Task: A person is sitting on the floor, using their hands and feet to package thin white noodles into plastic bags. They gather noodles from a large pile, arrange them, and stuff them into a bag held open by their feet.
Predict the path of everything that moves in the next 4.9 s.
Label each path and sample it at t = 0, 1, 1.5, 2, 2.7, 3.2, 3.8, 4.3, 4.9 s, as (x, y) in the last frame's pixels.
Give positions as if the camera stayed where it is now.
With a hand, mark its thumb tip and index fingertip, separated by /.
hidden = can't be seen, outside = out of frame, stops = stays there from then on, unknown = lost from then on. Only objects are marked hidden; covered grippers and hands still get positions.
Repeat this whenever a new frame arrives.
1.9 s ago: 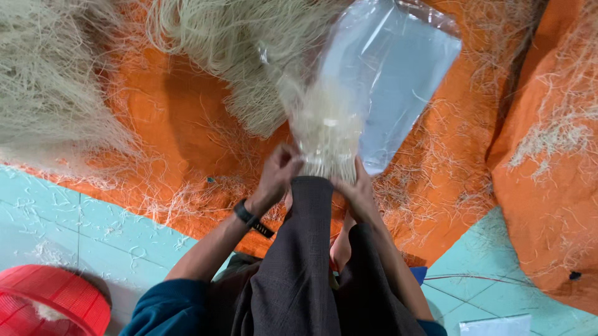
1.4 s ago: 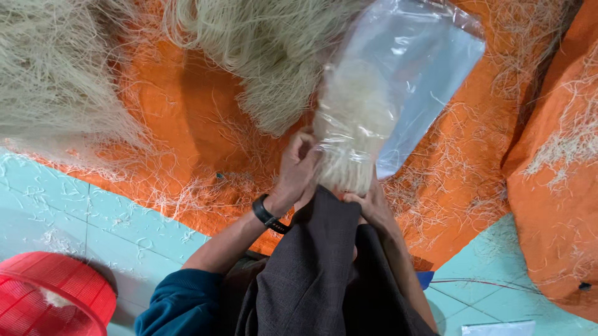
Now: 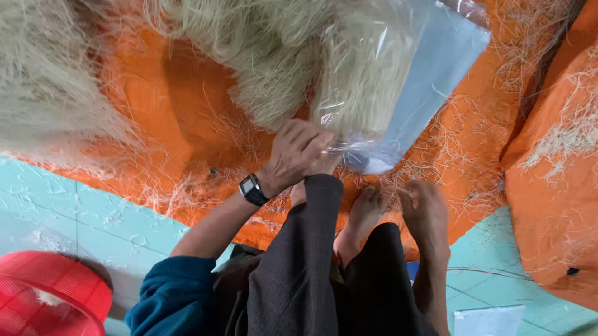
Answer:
clear plastic bag filled with noodles: (364, 79) (407, 168) (419, 177) (441, 169) (421, 159) (408, 139) (468, 170) (488, 162) (493, 162)
left hand: (333, 150)/(332, 135) (377, 148)/(402, 121) (373, 156)/(378, 145) (405, 185)/(411, 183) (391, 188)/(388, 188) (385, 187)/(395, 188) (392, 186)/(389, 188) (441, 161)/(419, 142) (405, 164)/(391, 160)
right hand: (396, 192)/(403, 182) (424, 162)/(433, 139) (427, 190)/(441, 161) (454, 186)/(472, 159) (423, 199)/(426, 201) (406, 201)/(397, 191) (482, 209)/(483, 217) (506, 169)/(505, 166) (491, 212)/(491, 217)

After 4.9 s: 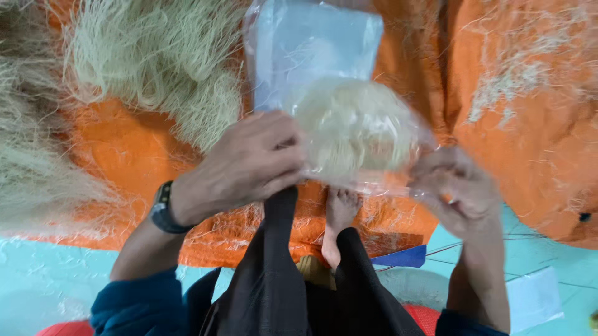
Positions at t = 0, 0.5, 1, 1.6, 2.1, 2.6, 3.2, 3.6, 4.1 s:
clear plastic bag filled with noodles: (355, 131) (369, 226) outside outside hidden hidden hidden hidden hidden
bundle of white noodles: hidden hidden hidden hidden (215, 113) (215, 113) (235, 114) (242, 108) (421, 178)
left hand: (305, 153)/(290, 153) (249, 134)/(237, 110) (225, 145)/(199, 125) (224, 138)/(191, 121) (227, 151)/(205, 130) (220, 145)/(204, 126) (222, 143)/(209, 127) (222, 122)/(227, 99) (290, 155)/(283, 135)
right hand: (408, 178)/(412, 182) (388, 250)/(387, 250) unknown

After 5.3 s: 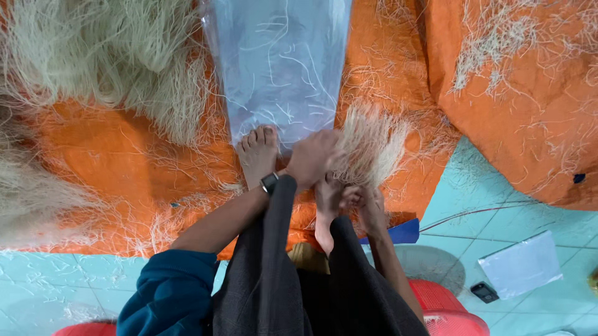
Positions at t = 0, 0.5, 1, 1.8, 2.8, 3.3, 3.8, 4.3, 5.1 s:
clump of broken noodle scraps: hidden hidden (497, 25) (497, 25) (497, 71) (511, 33) (473, 39) outside (366, 152)
left hand: (347, 151)/(338, 147) (344, 191)/(368, 170) (324, 137)/(331, 122) (293, 109)/(299, 96) outside (474, 73)/(520, 3) (442, 50)/outside (589, 88)/outside (171, 157)/(152, 125)
right hand: (366, 182)/(352, 182) (378, 187)/(362, 193) (443, 149)/(465, 135) outside (505, 112)/(557, 93) (496, 64)/(517, 41) outside (522, 127)/(539, 58) (364, 192)/(411, 161)

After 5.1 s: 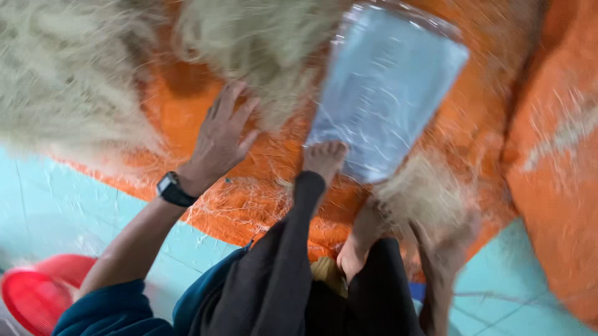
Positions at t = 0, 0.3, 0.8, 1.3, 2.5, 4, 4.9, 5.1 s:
handful of long white noodles: hidden (301, 18) (301, 18) (291, 10) (307, 21) (446, 221) (442, 214) (442, 214)
left hand: (259, 131)/(261, 99) (234, 109)/(240, 92) (259, 37)/(256, 9) (253, 44)/(251, 9) (294, 61)/(272, 21) (413, 225)/(417, 213) (360, 161)/(367, 140) (347, 137)/(345, 131)
right hand: (413, 223)/(470, 210) (435, 211)/(463, 200) (274, 68)/(288, 53) (258, 40)/(256, 57) (273, 41)/(285, 57) (422, 257)/(393, 260) (441, 276)/(433, 260) (455, 272)/(452, 275)

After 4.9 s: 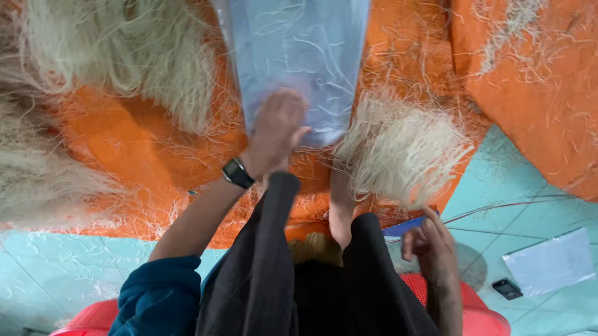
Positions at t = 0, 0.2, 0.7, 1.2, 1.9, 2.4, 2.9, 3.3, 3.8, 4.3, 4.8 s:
clear plastic bag: (299, 61) (299, 61) (299, 61) (303, 50) (298, 46) (295, 48) (292, 44) (292, 46) (291, 48) (293, 52) (292, 56)
left hand: (312, 127)/(309, 103) (291, 105)/(286, 100) (285, 106)/(275, 104) (281, 105)/(277, 93) (286, 118)/(277, 79) (280, 101)/(277, 103) (281, 114)/(276, 113) (281, 109)/(277, 112) (275, 120)/(277, 120) (277, 134)/(278, 131) (274, 129)/(273, 124)
right hand: (426, 219)/(417, 204) (436, 214)/(433, 217) (309, 123)/(310, 107) (311, 94)/(319, 91) (304, 96)/(303, 87) (285, 103)/(296, 99) (283, 109)/(296, 109) (283, 111)/(292, 116) (285, 109)/(294, 113) (275, 112)/(291, 112) (297, 121)/(301, 123)

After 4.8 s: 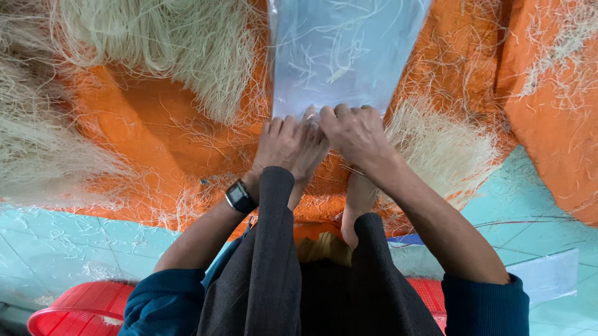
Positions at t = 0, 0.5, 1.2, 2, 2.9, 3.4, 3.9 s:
bundle of white noodles: (439, 151) (439, 151) (439, 151) (453, 117) (446, 124) (449, 127) (348, 130)
clear plastic bag: (341, 56) (343, 57) (339, 48) (339, 48) (339, 46) (343, 37) (345, 23)
left hand: (306, 128)/(305, 123) (285, 129)/(295, 116) (419, 183)/(392, 122) (450, 167)/(437, 143) (333, 135)/(337, 122) (314, 103)/(313, 97) (299, 100)/(309, 94)
right hand: (329, 122)/(334, 125) (361, 118)/(365, 118) (470, 183)/(493, 175) (414, 147)/(487, 85) (400, 133)/(445, 92) (421, 118)/(460, 94) (319, 142)/(304, 131)

